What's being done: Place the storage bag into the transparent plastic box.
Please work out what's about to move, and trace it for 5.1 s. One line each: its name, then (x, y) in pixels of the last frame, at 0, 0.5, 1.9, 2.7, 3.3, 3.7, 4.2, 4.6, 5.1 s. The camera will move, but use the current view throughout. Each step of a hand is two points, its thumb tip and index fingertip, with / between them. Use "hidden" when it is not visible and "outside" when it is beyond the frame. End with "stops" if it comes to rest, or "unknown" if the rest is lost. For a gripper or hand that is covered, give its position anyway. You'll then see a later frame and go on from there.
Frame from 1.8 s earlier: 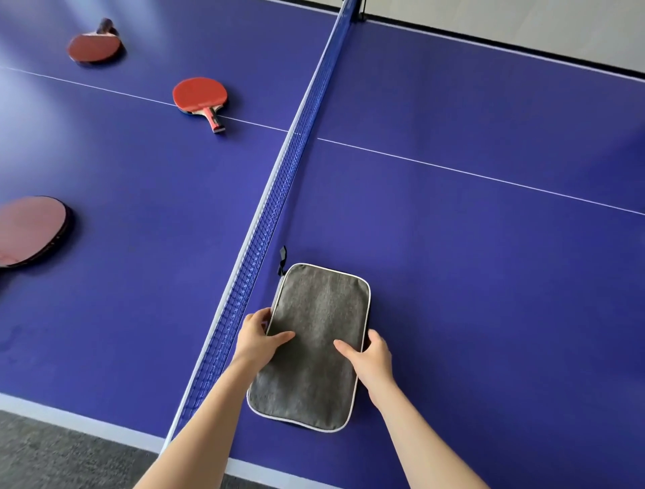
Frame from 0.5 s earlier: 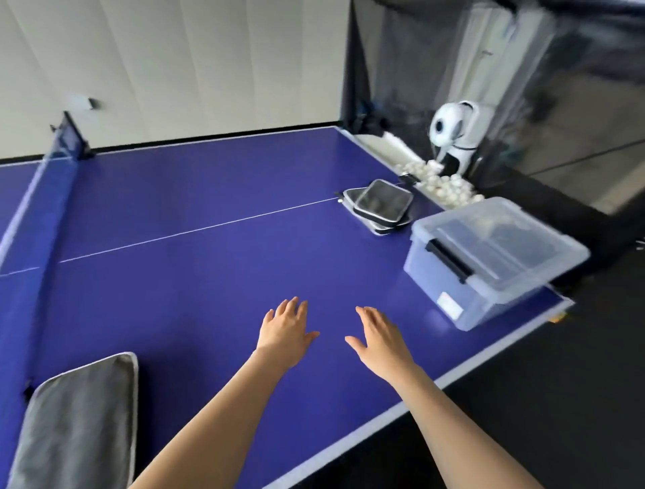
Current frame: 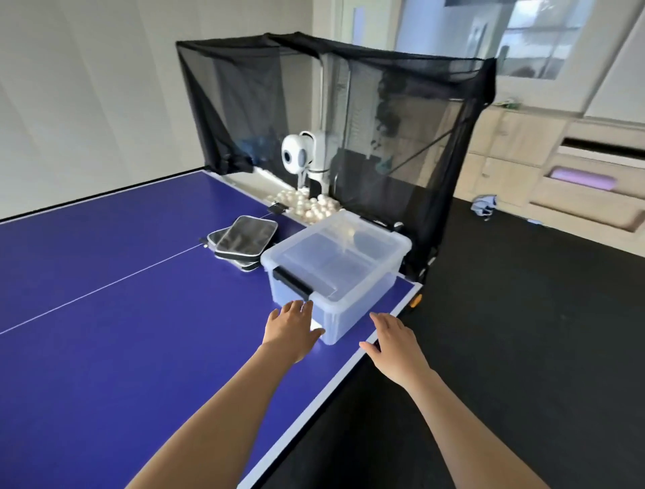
clear plastic box lid: (338, 254) (338, 254) (338, 254) (343, 255) (343, 256) (329, 235) (265, 231) (177, 248) (140, 277)
left hand: (323, 323)/(309, 294) (369, 263)/(356, 246) (318, 280)/(294, 275) (309, 283)/(279, 284) (317, 283)/(289, 284) (306, 267)/(281, 263) (239, 272)/(207, 269) (121, 293)/(83, 291) (82, 320)/(49, 323)
right hand: (361, 337)/(372, 308) (394, 269)/(399, 251) (372, 232)/(369, 228) (378, 230)/(375, 220) (378, 238)/(375, 229) (363, 218)/(364, 214) (303, 208)/(302, 205) (232, 225)/(239, 222) (196, 250)/(208, 249)

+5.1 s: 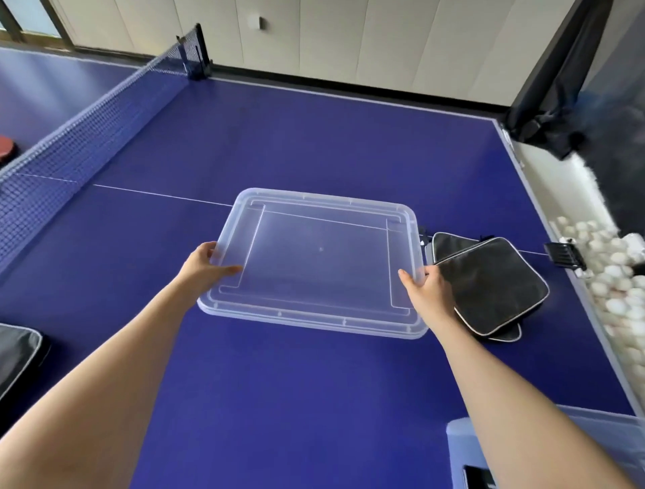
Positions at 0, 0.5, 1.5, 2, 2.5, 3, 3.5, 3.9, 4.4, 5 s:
gray racket bag with white piping: (15, 361) (15, 361) (15, 361) (15, 361) (15, 361) (15, 361) (15, 361) (15, 361) outside (18, 373)
clear plastic box lid: (319, 257) (317, 267) stops
left hand: (241, 269)/(222, 246) (252, 276)/(235, 255) (239, 301)/(223, 286) (130, 467)/(88, 432) outside outside outside outside outside outside
right hand: (402, 270)/(419, 278) (382, 283)/(397, 287) (365, 315)/(389, 294) (258, 397)/(282, 343) outside/(60, 449) outside/(18, 430) outside/(39, 394) outside/(35, 387) outside/(4, 394) outside/(5, 380)

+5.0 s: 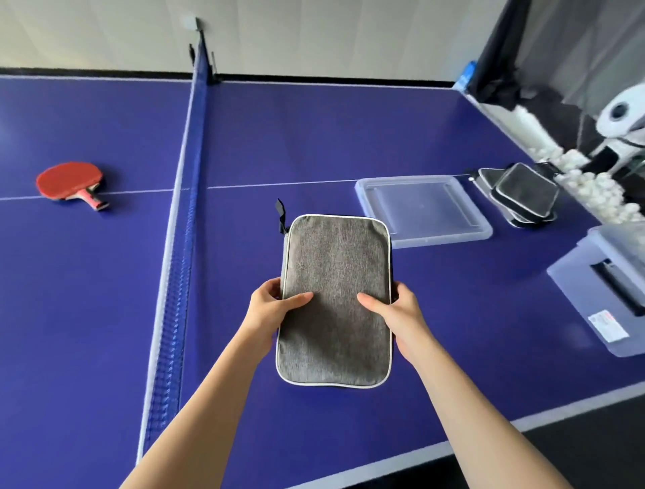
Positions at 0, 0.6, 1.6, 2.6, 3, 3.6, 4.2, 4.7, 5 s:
gray racket bag with white piping: (335, 299) (598, 367) outside outside outside outside outside (641, 298) outside
left hand: (312, 297)/(298, 283) (579, 356)/(553, 329) outside outside outside outside (633, 305)/(601, 296) (619, 310)/(590, 308) (623, 309)/(586, 304)
right hand: (357, 297)/(373, 284) outside outside outside outside outside outside outside outside

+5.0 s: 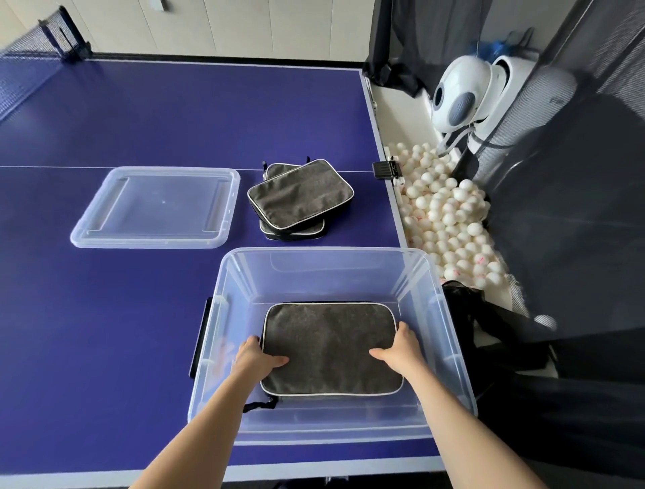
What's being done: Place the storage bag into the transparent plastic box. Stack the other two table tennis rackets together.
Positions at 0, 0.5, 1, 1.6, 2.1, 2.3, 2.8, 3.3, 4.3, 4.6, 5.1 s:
left hand: (287, 358)/(262, 344) (294, 325)/(278, 291) (214, 303)/(184, 265) outside outside outside unknown
right hand: (370, 349)/(401, 324) (367, 319)/(384, 283) (285, 283)/(297, 238) outside outside outside outside outside outside outside outside

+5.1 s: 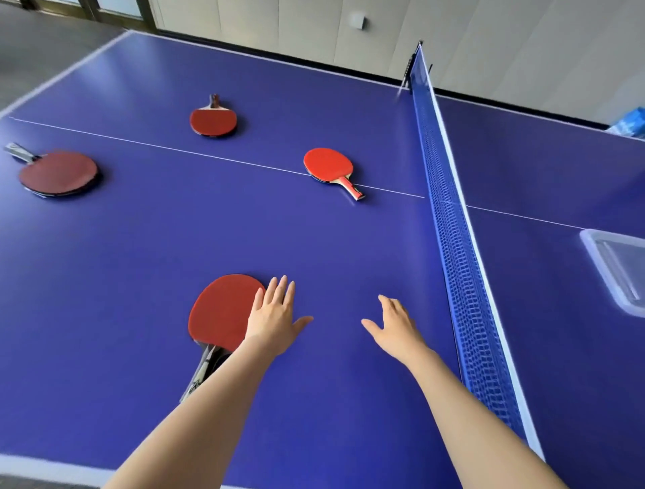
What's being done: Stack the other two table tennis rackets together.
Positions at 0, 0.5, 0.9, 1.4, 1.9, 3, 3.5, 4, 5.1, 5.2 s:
bright red racket with red handle: (331, 168) (331, 168) (331, 168) (332, 173) (350, 226) (337, 349) (271, 343) (269, 346) (355, 347) (386, 349)
dark red racket with gray-black handle: (224, 317) (224, 317) (224, 317) (224, 317) (224, 317) (271, 344) (264, 357) hidden (342, 350) (370, 350)
left hand: (310, 311)/(290, 276) (326, 267)/(305, 242) (325, 268)/(304, 249) (324, 267)/(304, 250) (258, 317)/(242, 297) (269, 410)/(257, 404) (250, 387)/(273, 408) (270, 393)/(270, 391) (337, 417)/(331, 396) (365, 423)/(357, 400)
right hand: (364, 317)/(381, 292) (365, 231)/(380, 217) (349, 192)/(363, 185) (346, 196)/(354, 196) (356, 271)/(368, 273) (323, 417)/(337, 427) (261, 404)/(275, 413) (285, 407)/(296, 402) (379, 366)/(399, 361) (412, 372)/(431, 368)

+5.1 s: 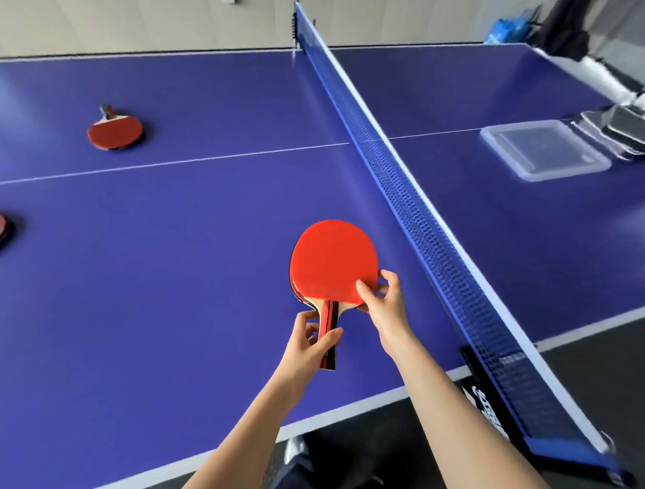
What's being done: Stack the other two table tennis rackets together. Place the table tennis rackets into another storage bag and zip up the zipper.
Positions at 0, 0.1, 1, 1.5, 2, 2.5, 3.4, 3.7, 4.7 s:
bright red racket with red handle: (334, 272) (355, 260) outside outside (540, 261) (468, 272) (461, 277) (460, 266) (460, 266)
dark red racket with gray-black handle: (324, 283) (348, 271) outside outside (583, 268) (499, 272) hidden hidden hidden
left hand: (339, 330)/(328, 319) (362, 322)/(350, 310) outside outside (634, 303)/(595, 300) (531, 296)/(510, 296) (512, 305)/(480, 305) (545, 283)/(511, 263) outside
right hand: (358, 280)/(373, 271) (384, 270)/(398, 262) outside outside (601, 265)/(600, 258) (514, 263)/(515, 258) (512, 281)/(508, 268) (551, 276)/(540, 254) outside

